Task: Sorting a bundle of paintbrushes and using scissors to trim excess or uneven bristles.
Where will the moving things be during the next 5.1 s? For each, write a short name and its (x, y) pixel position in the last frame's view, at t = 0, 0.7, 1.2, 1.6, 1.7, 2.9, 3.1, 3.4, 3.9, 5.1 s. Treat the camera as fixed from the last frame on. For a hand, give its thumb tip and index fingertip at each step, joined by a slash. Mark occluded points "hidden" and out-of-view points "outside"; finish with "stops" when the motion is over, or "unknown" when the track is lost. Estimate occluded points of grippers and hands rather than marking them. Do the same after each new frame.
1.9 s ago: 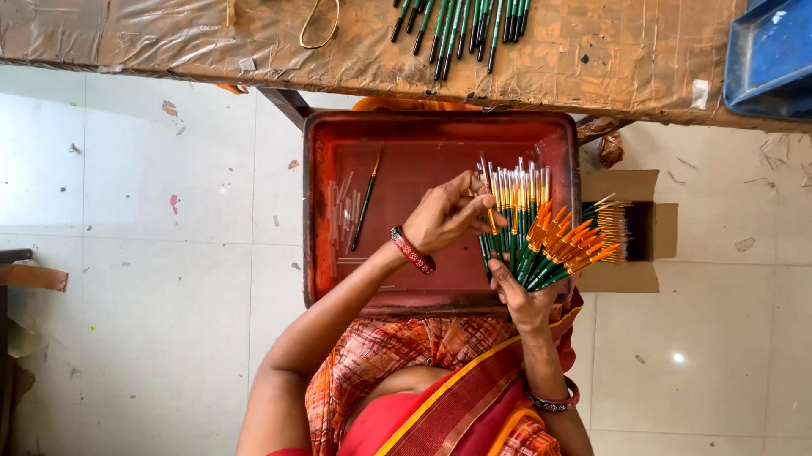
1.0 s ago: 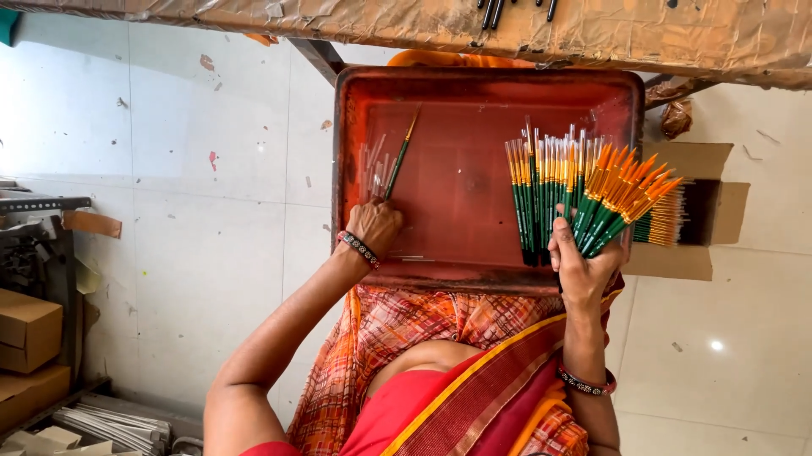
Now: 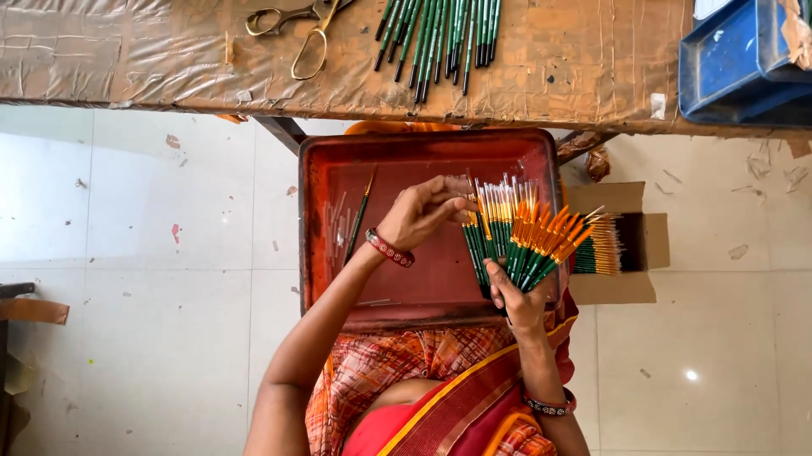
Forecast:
bundle of green paintbrushes with orange bristles: (533, 250) (496, 243) (535, 251) (534, 253) (522, 257) (538, 254) (504, 250) (526, 230) (539, 248) (534, 266)
single green paintbrush: (360, 215) (360, 215) (360, 215) (360, 215) (360, 215) (360, 215) (360, 215) (364, 197) hidden hidden
bunch of clear plastic brush caps: (464, 193) (459, 201) (466, 192) (470, 211) (465, 211) (467, 207) hidden hidden hidden (446, 180)
left hand: (459, 199)/(468, 191) (466, 208)/(454, 215) (464, 197)/(478, 192) (481, 220)/(487, 222) (476, 221)/(478, 223) (482, 217)/(483, 224) (455, 216)/(442, 207) (354, 196)/(349, 187) (480, 228)/(474, 219) (450, 187)/(465, 185)
right hand: (492, 264)/(491, 264) (486, 257)/(497, 262) (496, 266)/(498, 258) (494, 269)/(498, 260) (492, 264)/(492, 267) (495, 266)/(498, 261) (500, 263)/(510, 261) (518, 245)/(527, 244) (507, 256)/(501, 252) (490, 279)/(494, 271)

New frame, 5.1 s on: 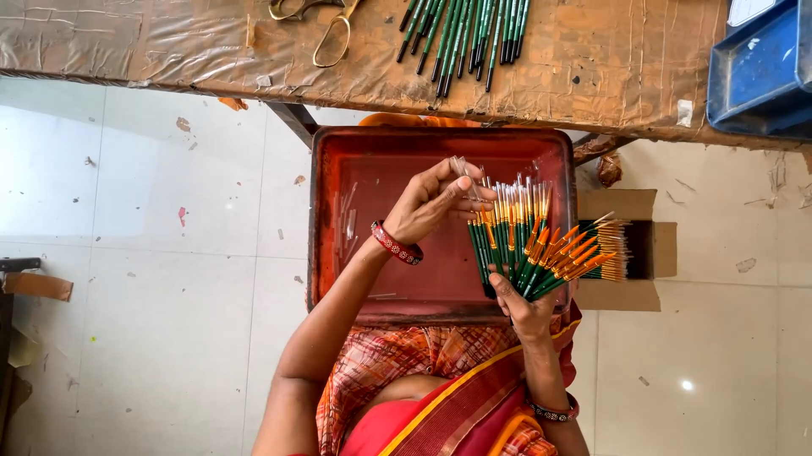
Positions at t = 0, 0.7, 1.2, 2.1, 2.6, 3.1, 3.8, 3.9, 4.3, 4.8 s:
bundle of green paintbrushes with orange bristles: (543, 263) (558, 238) (548, 259) (567, 234) (555, 235) (557, 233) (545, 237) (537, 239) (547, 256) (517, 244)
bunch of clear plastic brush caps: (464, 174) (473, 201) (477, 182) hidden hidden (352, 224) (375, 222) (389, 209) (466, 173) (476, 201)
left hand: (463, 180)/(478, 179) (487, 216)/(477, 199) (473, 183)/(487, 182) (377, 282)/(371, 286) (363, 268)/(364, 272) (359, 241)/(348, 240) (397, 246)/(385, 240) (426, 230)/(419, 226) (462, 180)/(477, 177) (483, 213)/(486, 201)
right hand: (497, 275)/(502, 267) (535, 247)/(541, 235) (505, 272)/(508, 266) (538, 244)/(539, 237) (526, 248)/(525, 242) (527, 248)/(527, 242) (513, 253)/(506, 246) (505, 256)/(498, 249) (501, 273)/(507, 268) (507, 255)/(513, 263)

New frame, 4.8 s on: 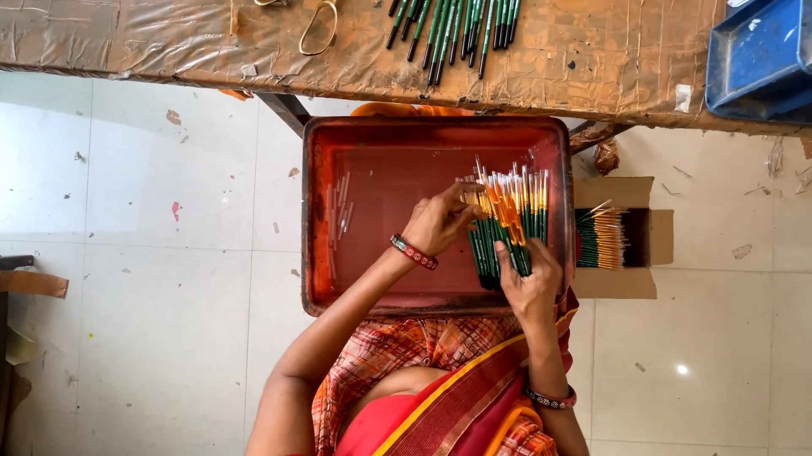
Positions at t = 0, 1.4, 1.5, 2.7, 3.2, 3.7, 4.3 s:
bundle of green paintbrushes with orange bristles: (511, 234) (549, 227) (542, 233) (545, 219) (521, 221) (519, 220) (541, 221)
bunch of clear plastic brush caps: (469, 193) (467, 198) (478, 195) hidden hidden hidden (382, 205)
left hand: (476, 204)/(480, 191) (481, 214)/(477, 206) (483, 202)/(491, 195) (424, 165)/(428, 149) (412, 159)/(400, 152) (361, 189)/(347, 191) (361, 199)/(362, 202)
right hand: (501, 246)/(508, 254) (524, 241)/(518, 231) (514, 250)/(509, 248) (526, 232)/(535, 224) (499, 237)/(500, 226) (503, 240)/(493, 233) (519, 234)/(505, 232)

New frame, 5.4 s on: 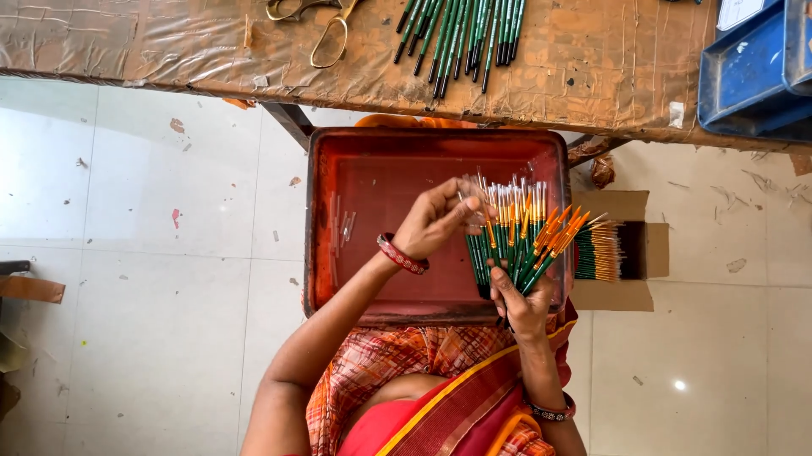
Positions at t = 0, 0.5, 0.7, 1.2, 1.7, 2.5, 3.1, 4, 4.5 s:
bundle of green paintbrushes with orange bristles: (530, 253) (545, 235) (534, 245) (535, 259) (550, 238) (529, 251) (530, 245) (510, 243) (538, 237)
bunch of clear plastic brush caps: (469, 196) (473, 204) (474, 207) (477, 185) (480, 192) (485, 203) (475, 203) hidden hidden
left hand: (470, 200)/(484, 200) (468, 223)/(463, 213) (477, 217)/(481, 209) (473, 192)/(485, 190) (478, 229)/(472, 219) (490, 205)/(493, 207) (482, 209)/(488, 204) (449, 220)/(436, 212) (361, 223)/(346, 227)
right hand: (499, 271)/(496, 267) (537, 242)/(542, 242) (516, 257)/(506, 248) (502, 274)/(502, 265) (528, 245)/(536, 238) (507, 265)/(502, 258) (515, 261)/(509, 256) (503, 255)/(501, 253) (526, 248)/(529, 236)

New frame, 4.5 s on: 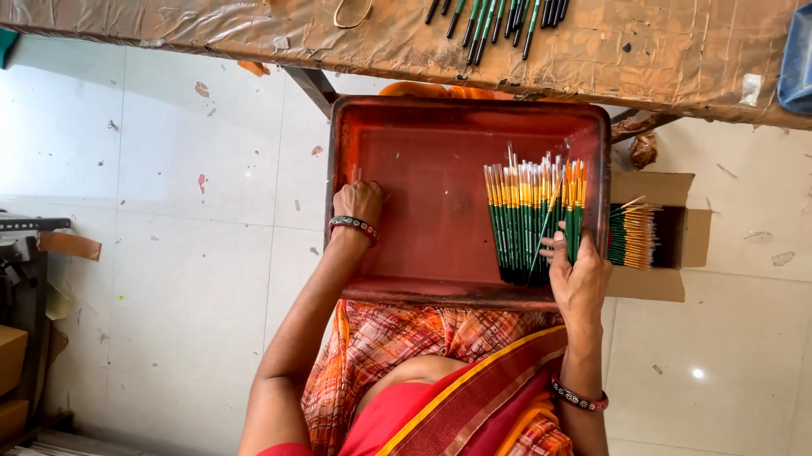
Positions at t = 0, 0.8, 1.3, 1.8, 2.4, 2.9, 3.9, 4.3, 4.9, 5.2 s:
bundle of green paintbrushes with orange bristles: (572, 222) (552, 225) (553, 226) (556, 227) (557, 226) (560, 231) (605, 222) (555, 241) (558, 235) (570, 211)
bunch of clear plastic brush caps: hidden (450, 157) (459, 149) (470, 139) (488, 151) (504, 162) (510, 158) (512, 156) (510, 164) (508, 168)
left hand: (382, 196)/(366, 199) (449, 159)/(438, 151) (429, 158)/(427, 161) (481, 145)/(484, 138) (464, 140)/(462, 145) (503, 172)/(502, 159) (507, 206)/(498, 200) (510, 163)/(524, 161) (511, 199)/(507, 187) (368, 165)/(360, 166)
right hand: (558, 233)/(562, 220) (534, 240)/(519, 237) (535, 242)/(522, 238) (538, 243)/(524, 240) (538, 242)/(526, 238) (535, 248)/(524, 248) (585, 231)/(592, 218) (535, 258)/(531, 252) (550, 243)/(556, 243) (560, 225)/(560, 217)

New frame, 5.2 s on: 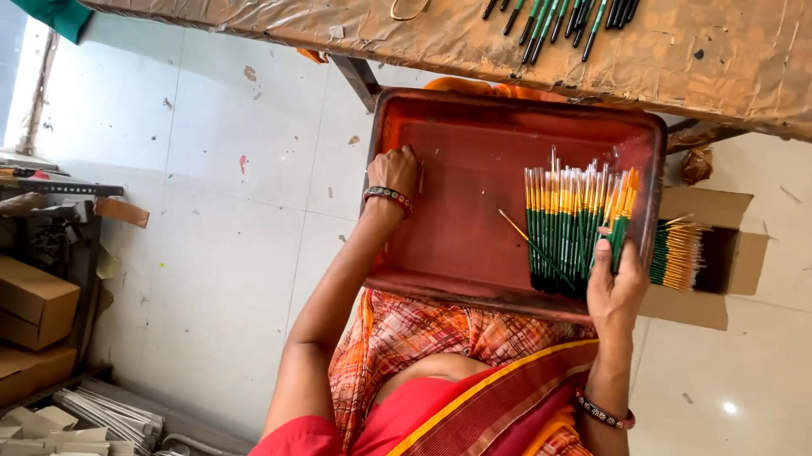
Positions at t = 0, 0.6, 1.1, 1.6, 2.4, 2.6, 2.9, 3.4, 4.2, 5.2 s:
bundle of green paintbrushes with orange bristles: (618, 228) (571, 247) (577, 252) (623, 235) (564, 246) (567, 246) (562, 241) (521, 234) (561, 237) (573, 246)
bunch of clear plastic brush caps: (558, 176) (555, 183) hidden hidden (533, 169) (544, 196) hidden hidden (444, 184) hidden
left hand: (411, 159)/(403, 159) (549, 191)/(562, 190) (560, 225)/(549, 226) (407, 204)/(396, 195) (529, 177)/(545, 177) (548, 211)/(552, 215) (535, 214)/(525, 207) (398, 176)/(396, 177) (429, 179)/(429, 178) (435, 177)/(425, 175)
right hand: (605, 241)/(606, 233) (552, 266)/(547, 268) (557, 262)/(554, 261) (603, 244)/(605, 234) (550, 271)/(538, 266) (553, 267)/(537, 262) (556, 256)/(554, 260) (521, 252)/(517, 241) (555, 250)/(543, 242) (573, 254)/(555, 251)

